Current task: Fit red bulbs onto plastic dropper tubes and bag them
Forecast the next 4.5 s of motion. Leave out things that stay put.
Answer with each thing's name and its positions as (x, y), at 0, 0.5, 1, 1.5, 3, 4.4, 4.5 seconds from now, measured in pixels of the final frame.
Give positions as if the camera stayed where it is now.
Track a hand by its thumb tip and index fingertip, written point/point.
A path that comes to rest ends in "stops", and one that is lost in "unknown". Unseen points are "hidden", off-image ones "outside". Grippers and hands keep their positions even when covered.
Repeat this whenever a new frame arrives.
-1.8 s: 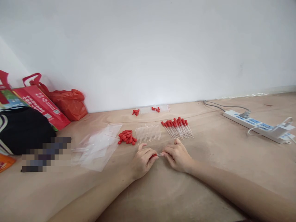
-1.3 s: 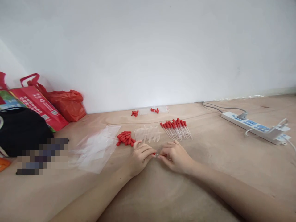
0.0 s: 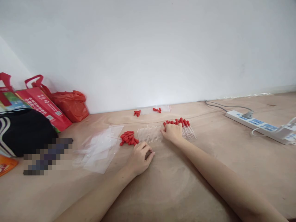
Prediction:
red rubber bulb: hidden hidden (136, 144) (136, 143) (158, 154) (171, 127) (178, 125)
clear dropper tube: hidden hidden (162, 129) (173, 148) (166, 153) (176, 133) hidden
left hand: (152, 152)/(150, 153) (139, 143)/(138, 140) (136, 141)/(138, 142) (138, 143)/(140, 143) (159, 154)/(160, 157) (154, 152)/(154, 148) (154, 153)/(154, 150)
right hand: (163, 129)/(167, 132) (161, 131)/(164, 133) (163, 131)/(165, 136) (177, 151)/(179, 153) (169, 153)/(170, 156) (176, 135)/(175, 138) (177, 130)/(176, 132)

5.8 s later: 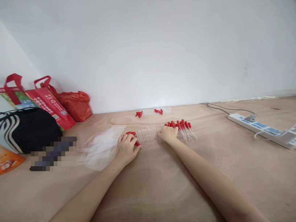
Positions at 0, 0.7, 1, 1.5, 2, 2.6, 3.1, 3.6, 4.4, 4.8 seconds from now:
red rubber bulb: (137, 144) (135, 144) (150, 150) (157, 154) (158, 152) (158, 157) (157, 159) (157, 146) (164, 126) hidden
clear dropper tube: hidden (161, 131) (170, 135) (170, 151) (165, 152) (165, 155) (164, 158) (165, 148) hidden hidden
left hand: (139, 145)/(137, 144) (137, 143)/(135, 145) (147, 151)/(147, 152) (156, 155)/(158, 154) (157, 153)/(160, 152) (160, 157)/(160, 160) (161, 159)/(160, 161) (155, 150)/(154, 146) (152, 153)/(150, 154) (139, 144)/(138, 141)
right hand: (160, 132)/(163, 134) (162, 130)/(164, 133) (172, 137)/(171, 139) (176, 152)/(171, 152) (171, 152)/(167, 152) (173, 154)/(166, 155) (166, 157)/(165, 160) (169, 150)/(166, 150) (166, 130)/(166, 130) (160, 133)/(162, 135)

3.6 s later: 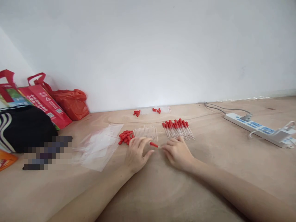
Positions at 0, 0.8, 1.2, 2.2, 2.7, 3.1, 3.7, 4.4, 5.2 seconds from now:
red rubber bulb: (154, 145) (161, 125) hidden hidden hidden hidden hidden hidden hidden
red rubber bulb: hidden (135, 142) (135, 142) (150, 151) (153, 151) (153, 151) (154, 158) (155, 158) (163, 123)
clear dropper tube: hidden hidden (156, 131) (165, 143) (161, 151) (160, 152) (162, 156) (161, 157) (166, 129)
left hand: (151, 150)/(151, 145) (148, 153)/(147, 153) (136, 143)/(135, 141) (150, 151)/(150, 153) (152, 151)/(156, 152) (154, 152)/(156, 155) (156, 157)/(156, 161) (156, 158)/(156, 161) (151, 153)/(150, 155)
right hand: (166, 149)/(163, 149) (163, 130)/(163, 130) (157, 132)/(159, 134) (169, 145)/(166, 144) (170, 152)/(164, 151) (168, 153)/(162, 153) (168, 154)/(165, 156) (163, 156)/(163, 159) (165, 127)/(167, 125)

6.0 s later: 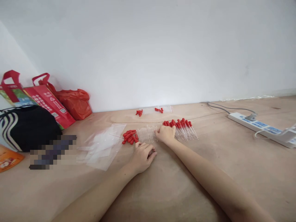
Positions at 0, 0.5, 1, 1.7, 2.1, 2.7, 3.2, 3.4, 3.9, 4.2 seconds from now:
red rubber bulb: hidden (120, 133) (117, 134) (158, 150) (158, 149) (159, 154) (158, 157) (159, 158) (160, 138) (172, 123)
clear dropper tube: hidden (157, 129) (167, 133) (169, 147) (167, 149) (166, 153) (165, 155) (165, 156) (169, 143) hidden
left hand: (155, 153)/(154, 154) (125, 131)/(122, 134) (122, 130)/(120, 135) (158, 151)/(159, 151) (158, 150)/(159, 151) (160, 154)/(161, 158) (161, 157)/(161, 159) (161, 157)/(161, 160) (154, 151)/(156, 145) (154, 153)/(155, 148)
right hand: (157, 131)/(161, 134) (158, 131)/(160, 134) (170, 137)/(171, 139) (174, 149)/(172, 150) (173, 150)/(170, 151) (172, 152)/(167, 154) (172, 154)/(169, 157) (170, 155)/(169, 159) (172, 144)/(171, 146) (174, 126)/(174, 126)

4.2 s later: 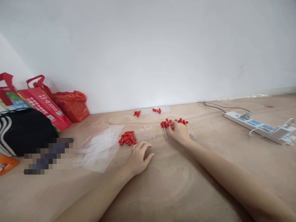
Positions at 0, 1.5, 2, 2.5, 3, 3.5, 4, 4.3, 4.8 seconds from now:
red rubber bulb: hidden (143, 143) (154, 154) (157, 151) (157, 152) (158, 157) (157, 156) (163, 137) (178, 125)
clear dropper tube: hidden (156, 128) (170, 147) (165, 151) (164, 152) (166, 156) (163, 155) (170, 143) hidden
left hand: (152, 154)/(153, 149) (139, 143)/(138, 144) (156, 155)/(157, 151) (158, 153)/(161, 152) (158, 153)/(160, 155) (159, 157)/(160, 161) (159, 157)/(160, 159) (153, 152)/(155, 142) (153, 156)/(157, 153)
right hand: (172, 127)/(171, 127) (159, 131)/(160, 133) (176, 149)/(171, 149) (172, 153)/(168, 153) (171, 154)/(167, 154) (172, 155)/(168, 157) (167, 156)/(165, 158) (173, 144)/(172, 146) (176, 126)/(177, 125)

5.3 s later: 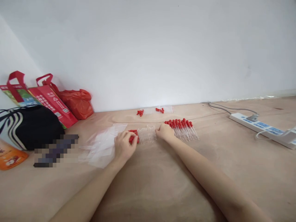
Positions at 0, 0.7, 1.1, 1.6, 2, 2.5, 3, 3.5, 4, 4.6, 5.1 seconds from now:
red rubber bulb: (131, 139) (132, 140) (145, 144) (155, 150) (159, 151) (159, 157) (158, 160) (161, 157) (161, 156) (162, 124) (162, 123)
clear dropper tube: (156, 132) (155, 130) (169, 133) (172, 147) (166, 152) (166, 156) (166, 157) (165, 157) (165, 156) (165, 130) hidden
left hand: (136, 137)/(136, 139) (138, 141)/(135, 137) (147, 146)/(148, 142) (157, 151)/(157, 152) (159, 152)/(162, 152) (162, 157)/(162, 159) (162, 158)/(162, 160) (163, 158)/(163, 158) (162, 155)/(164, 155) (156, 159)/(160, 152) (157, 160)/(162, 155)
right hand: (158, 131)/(159, 131) (156, 130)/(157, 132) (173, 137)/(171, 136) (176, 149)/(171, 148) (173, 152)/(168, 151) (173, 154)/(168, 154) (172, 156)/(170, 159) (169, 155)/(168, 159) (167, 155)/(166, 159) (166, 129)/(165, 126) (162, 129)/(162, 127)

